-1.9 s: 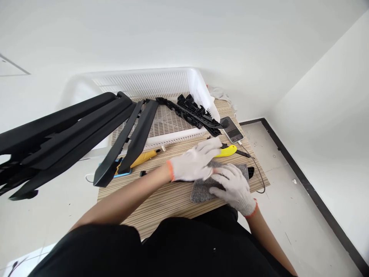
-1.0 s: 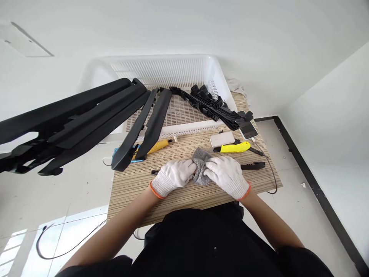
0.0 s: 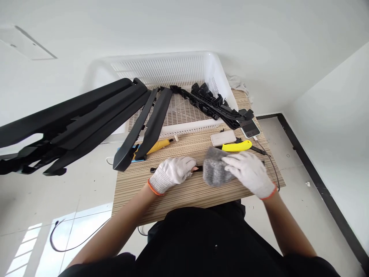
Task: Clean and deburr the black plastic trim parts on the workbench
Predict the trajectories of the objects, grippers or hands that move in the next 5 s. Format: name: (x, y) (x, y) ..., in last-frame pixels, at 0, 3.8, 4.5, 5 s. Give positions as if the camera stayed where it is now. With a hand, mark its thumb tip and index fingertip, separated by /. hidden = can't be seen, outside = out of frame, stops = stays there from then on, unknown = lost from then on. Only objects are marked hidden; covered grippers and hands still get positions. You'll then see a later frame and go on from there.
grey cleaning cloth: (218, 167) (295, 178) (204, 185) (252, 173)
long black plastic trim part: (206, 168) (227, 174) (231, 186) (214, 178)
left hand: (193, 166)/(190, 167) (180, 171)/(186, 168) (189, 174)/(188, 181) (179, 171)/(175, 177)
right hand: (226, 166)/(222, 160) (308, 172)/(294, 167) (201, 179)/(215, 184) (254, 168)/(269, 174)

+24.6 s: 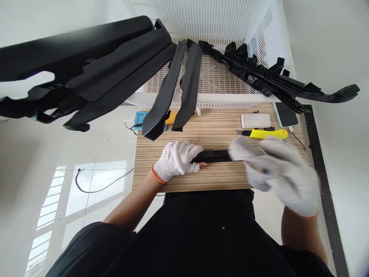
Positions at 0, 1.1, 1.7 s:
grey cleaning cloth: (254, 158) (231, 155) (219, 157)
left hand: (206, 162)/(198, 150) (204, 161)/(193, 155) (201, 161)/(192, 156)
right hand: (241, 173)/(236, 157) (226, 159)/(221, 156) (219, 161)/(215, 159)

